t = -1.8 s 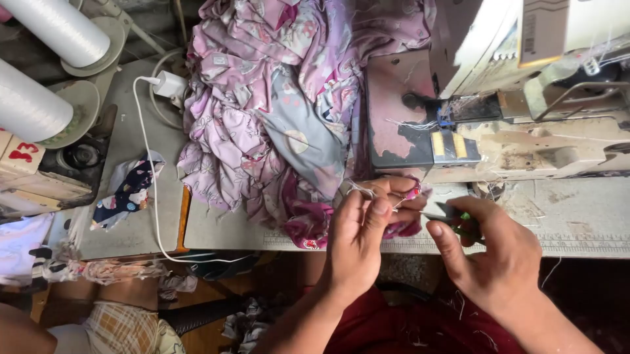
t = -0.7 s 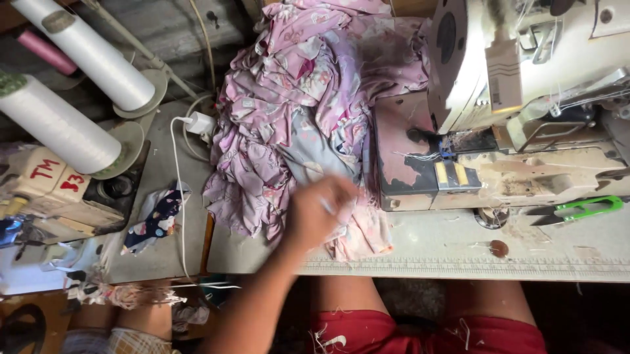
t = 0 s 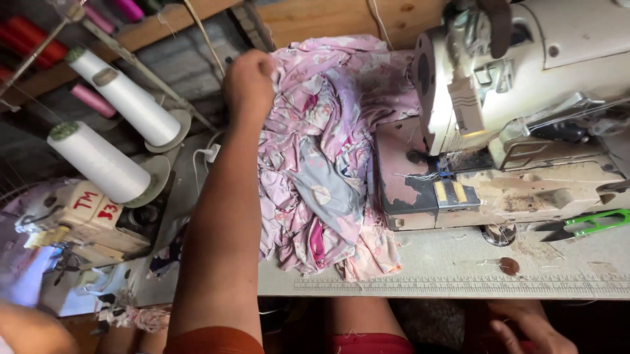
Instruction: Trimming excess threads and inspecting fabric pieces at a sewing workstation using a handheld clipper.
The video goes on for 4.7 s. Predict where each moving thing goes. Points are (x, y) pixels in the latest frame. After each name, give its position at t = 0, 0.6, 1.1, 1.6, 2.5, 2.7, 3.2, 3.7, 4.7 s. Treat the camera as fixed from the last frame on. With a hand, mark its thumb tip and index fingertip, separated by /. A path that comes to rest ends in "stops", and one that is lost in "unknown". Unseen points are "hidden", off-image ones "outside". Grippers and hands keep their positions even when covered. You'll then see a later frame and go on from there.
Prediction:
green thread clipper: (587, 225) (587, 225) (587, 225) (587, 225) (587, 225) (587, 225) (583, 218) (489, 276) (609, 216)
light pink printed garment: (315, 57) (209, 68) (374, 292) (462, 328) (391, 344) (385, 279) (354, 232) (354, 229) (352, 239)
left hand: (260, 62)/(266, 59) outside/(109, 16) outside/(296, 334) (412, 311)/(407, 295) (330, 338)/(347, 316) (352, 242)/(363, 220) (461, 266)/(461, 264) (475, 256)/(472, 259) (461, 284)/(456, 279)
right hand: (497, 322)/(495, 305) (393, 339)/(380, 316) (364, 296)/(350, 294) (543, 332)/(519, 294) outside/(450, 348) (445, 312)/(445, 306) (597, 242)/(558, 225) (485, 288)/(475, 285) (458, 308)/(455, 296)

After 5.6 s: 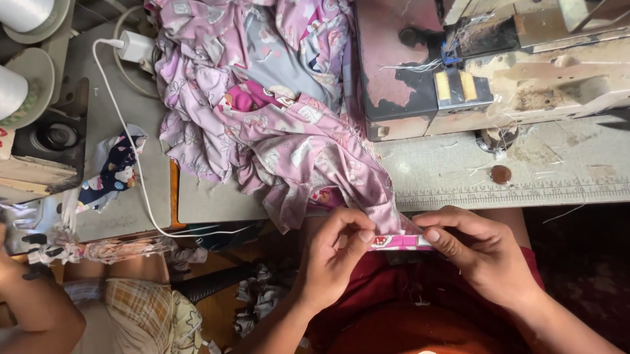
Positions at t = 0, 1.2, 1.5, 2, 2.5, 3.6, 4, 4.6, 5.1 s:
light pink printed garment: (315, 167) (321, 163) (325, 159) (370, 162) (377, 133) (370, 127) (353, 122) (350, 156) (351, 162)
left hand: (370, 234)/(371, 229) (387, 223)/(388, 216) (384, 224)/(383, 217) (400, 67)/(392, 88) (427, 30)/(421, 24) outside (423, 42)/(416, 37) (445, 70)/(432, 72) (446, 81)/(410, 80)
right hand: (427, 238)/(416, 225) (422, 236)/(420, 216) (433, 227)/(430, 217) (441, 149)/(440, 190) (459, 116)/(445, 161) (456, 95)/(428, 135) (462, 123)/(431, 160) (449, 99)/(433, 76) (456, 110)/(445, 102)

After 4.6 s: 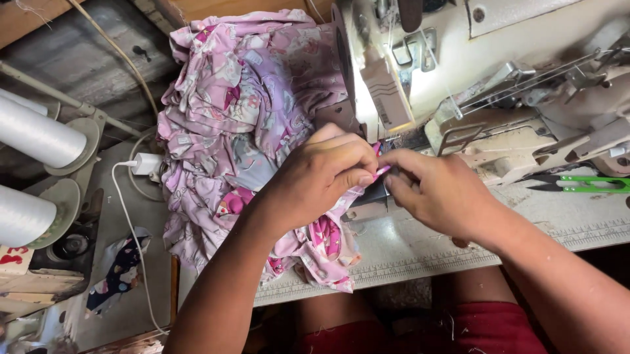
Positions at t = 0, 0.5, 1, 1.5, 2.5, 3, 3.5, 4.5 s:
light pink printed garment: (320, 241) (322, 246) (337, 244) (342, 231) (332, 232) (328, 244) (328, 240) (334, 243)
left hand: (373, 174)/(366, 176) (377, 181)/(354, 180) (368, 203)/(379, 198) (368, 179)/(367, 164) (362, 171)/(362, 177) (382, 184)/(364, 185) (378, 193)/(377, 187) (365, 179)/(367, 181)
right hand: (393, 184)/(378, 168) (399, 193)/(391, 187) (395, 233)/(400, 240) (396, 225)/(395, 232) (388, 209)/(387, 204) (382, 215)/(382, 204) (395, 233)/(394, 241) (391, 225)/(389, 219)

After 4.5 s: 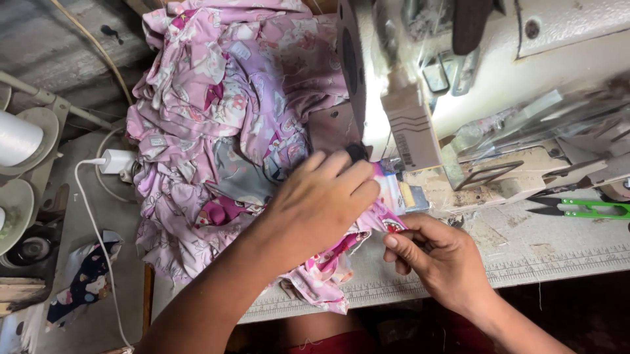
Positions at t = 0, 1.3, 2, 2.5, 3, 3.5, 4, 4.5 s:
green thread clipper: (583, 208) (583, 208) (583, 208) (583, 208) (428, 224) (367, 222) (393, 277) (392, 266)
light pink printed garment: (325, 264) (318, 234) (283, 232) (293, 224) (236, 255) (244, 254) (252, 266) (252, 271)
left hand: (363, 195)/(364, 198) (316, 143)/(325, 140) (379, 149)/(364, 159) (305, 141)/(297, 138) (323, 215)/(316, 229) (329, 237)/(327, 253) (367, 275)/(363, 262) (363, 287)/(359, 283)
right hand: (387, 243)/(386, 236) (459, 243)/(451, 201) unknown

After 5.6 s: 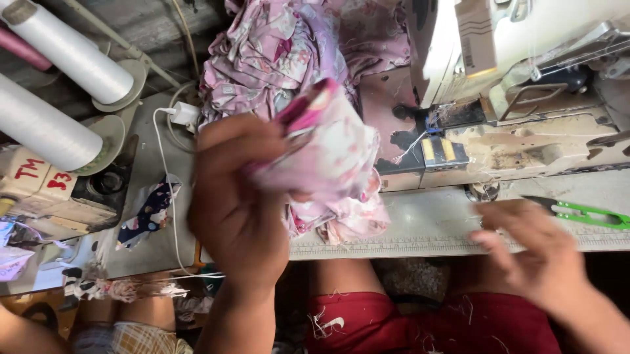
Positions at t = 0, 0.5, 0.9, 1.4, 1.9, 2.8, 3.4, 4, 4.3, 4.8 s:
green thread clipper: (581, 212) (581, 212) (581, 212) (573, 210) (461, 291) (579, 187) stops
light pink printed garment: (325, 152) (330, 215) (346, 212) (354, 224) (351, 224) (355, 219) (333, 194) (328, 207) (326, 207) (322, 208)
left hand: (266, 161)/(273, 149) (247, 138)/(244, 113) (372, 320)/(385, 329) (411, 274)/(404, 255) (419, 300)/(417, 274) (417, 302)/(415, 268) (380, 236)/(366, 228) (372, 251)/(390, 257) (373, 263)/(381, 267) (376, 280)/(378, 276)
right hand: (476, 243)/(477, 206) (404, 247)/(411, 216) unknown

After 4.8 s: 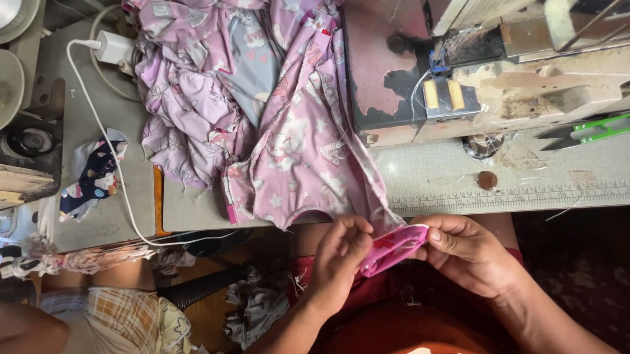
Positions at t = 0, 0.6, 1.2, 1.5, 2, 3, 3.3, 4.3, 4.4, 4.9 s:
light pink printed garment: (305, 162) (307, 167) (306, 163) (310, 160) (318, 165) (390, 118) (393, 118) (346, 115) (338, 128) (317, 169)
left hand: (368, 241)/(370, 235) (363, 241)/(367, 239) (376, 230)/(379, 227) (384, 241)/(384, 231) (375, 239)/(374, 232) (420, 25)/(415, 17) (413, 29)/(418, 15) (406, 45)/(402, 51) (413, 51)/(405, 62) (430, 80)/(411, 86)
right hand: (428, 235)/(407, 236) (428, 244)/(409, 229) (410, 253)/(411, 232) (413, 248)/(413, 225) (441, 242)/(442, 225) (452, 122)/(431, 167) (449, 127)/(431, 166) (480, 112)/(459, 117) (467, 106)/(459, 80) (416, 121)/(420, 131)

